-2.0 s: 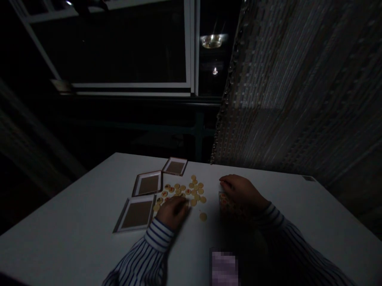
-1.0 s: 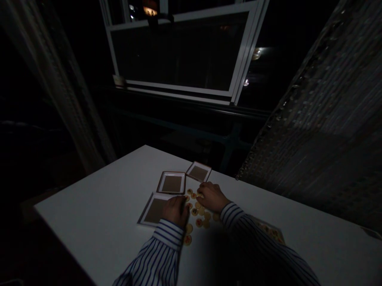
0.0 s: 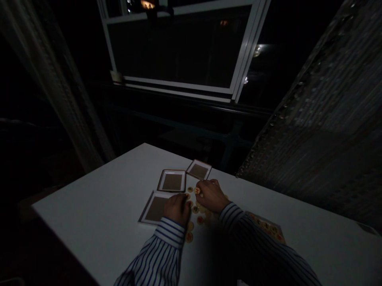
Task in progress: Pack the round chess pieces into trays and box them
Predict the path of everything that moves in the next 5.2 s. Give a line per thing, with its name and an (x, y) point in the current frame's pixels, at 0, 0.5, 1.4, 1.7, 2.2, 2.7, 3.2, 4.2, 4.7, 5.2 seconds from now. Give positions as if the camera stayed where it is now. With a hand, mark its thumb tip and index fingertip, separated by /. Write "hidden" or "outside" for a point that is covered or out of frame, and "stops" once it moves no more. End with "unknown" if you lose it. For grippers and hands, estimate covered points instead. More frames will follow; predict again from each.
round wooden chess piece: (198, 191) (209, 195) (241, 215) (244, 212) (243, 216) stops
left hand: (188, 202)/(187, 196) (196, 203)/(195, 197) (241, 212)/(236, 207) (243, 211)/(239, 205) (241, 216)/(237, 212) (242, 218)/(238, 213) stops
right hand: (199, 194)/(198, 190) (211, 201)/(208, 194) (244, 218)/(239, 209) (248, 216)/(243, 206) (248, 219)/(242, 213) (249, 221)/(242, 215) (250, 222)/(243, 217) (250, 221)/(241, 216) (251, 221)/(243, 213) (251, 221)/(244, 216)

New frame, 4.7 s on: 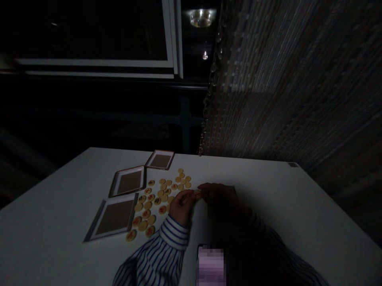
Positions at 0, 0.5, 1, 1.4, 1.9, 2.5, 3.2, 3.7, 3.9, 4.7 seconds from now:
round wooden chess piece: (198, 195) (198, 194) (198, 195) (197, 194) (198, 193) (205, 187) (220, 183) (220, 186) hidden hidden
left hand: (196, 195)/(193, 192) (196, 195)/(194, 192) (196, 195)/(194, 193) (195, 195)/(192, 191) (196, 196)/(195, 191) (201, 200)/(200, 194) (209, 215)/(212, 203) stops
right hand: (204, 194)/(198, 189) (203, 194)/(198, 192) (204, 194)/(199, 188) (202, 197)/(197, 189) (200, 198)/(196, 190) (207, 188)/(207, 189) (221, 185)/(220, 180) (221, 187)/(220, 185) stops

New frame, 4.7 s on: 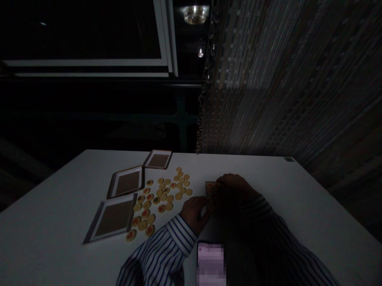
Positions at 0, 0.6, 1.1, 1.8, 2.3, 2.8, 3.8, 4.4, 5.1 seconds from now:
right hand: (219, 185)/(218, 184) (219, 186)/(217, 184) (219, 186)/(217, 184) (221, 184)/(218, 182) (231, 185)/(227, 181) (239, 198)/(231, 190) (236, 198)/(227, 191) (236, 200)/(229, 192) (235, 196)/(229, 192)

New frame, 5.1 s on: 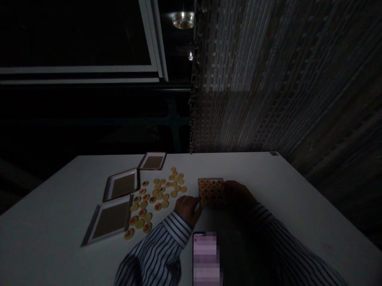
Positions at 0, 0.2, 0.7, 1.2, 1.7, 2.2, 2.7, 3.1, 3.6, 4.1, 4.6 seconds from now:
round wooden chess piece: (143, 191) (143, 191) (143, 191) (143, 191) (143, 191) (143, 191) (144, 189) (144, 188) (145, 186) (146, 185) (164, 188)
left hand: (200, 208)/(201, 199) (201, 208)/(201, 199) (200, 208)/(201, 199) (200, 206)/(200, 198) (174, 203)/(176, 195) (140, 198)/(140, 192) (141, 190)/(140, 192) (141, 190)/(143, 190) (142, 187)/(144, 182) (146, 186)/(147, 179) (165, 189)/(166, 183)
right hand: (226, 189)/(221, 186) (226, 189)/(222, 187) (227, 188)/(223, 185) (231, 185)/(227, 183) (225, 181)/(221, 180) (186, 182)/(183, 183) (166, 186)/(165, 191) (171, 187)/(170, 191) (173, 185)/(170, 188) (178, 183)/(175, 185) (192, 187)/(189, 186)

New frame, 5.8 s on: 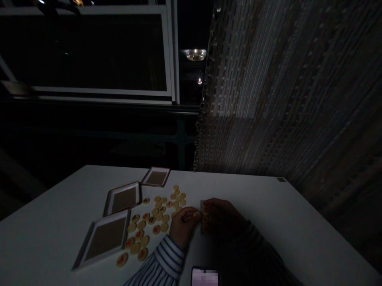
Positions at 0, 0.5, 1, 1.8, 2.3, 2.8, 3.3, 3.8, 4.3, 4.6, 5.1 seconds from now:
round wooden chess piece: (197, 215) (199, 216) (200, 213) (202, 213) (210, 204) (219, 198) (220, 201) (220, 204) hidden hidden hidden
left hand: (201, 215)/(198, 213) (199, 214)/(199, 213) (199, 212)/(200, 209) (200, 213)/(201, 210) (199, 216)/(200, 212) (202, 221)/(203, 215) (200, 225)/(204, 215) (201, 226)/(206, 216) stops
right hand: (208, 208)/(203, 206) (206, 214)/(204, 216) (203, 217)/(200, 215) (203, 217)/(202, 212) (211, 210)/(209, 203) (220, 202)/(219, 196) (221, 204)/(219, 200) (221, 205)/(219, 201) (220, 205)/(219, 204) stops

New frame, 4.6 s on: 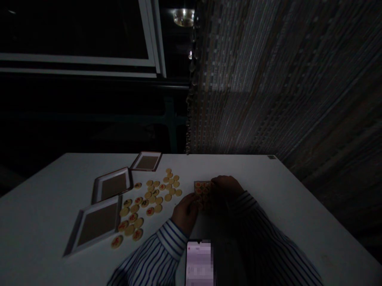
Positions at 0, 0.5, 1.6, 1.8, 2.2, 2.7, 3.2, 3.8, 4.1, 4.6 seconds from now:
left hand: (196, 205)/(200, 196) (196, 205)/(200, 197) (197, 204)/(200, 197) (197, 204)/(200, 197) (196, 205)/(200, 198) (191, 202)/(194, 194) (172, 204)/(172, 195) (160, 219)/(164, 207) (138, 219)/(140, 208) (128, 216)/(130, 205)
right hand: (214, 185)/(213, 183) (214, 185)/(212, 184) (213, 186)/(214, 186) (213, 186)/(214, 186) (213, 186)/(212, 185) (217, 178)/(215, 178) (222, 175)/(217, 173) (219, 177)/(214, 173) (209, 181)/(205, 177) (186, 193)/(185, 190)

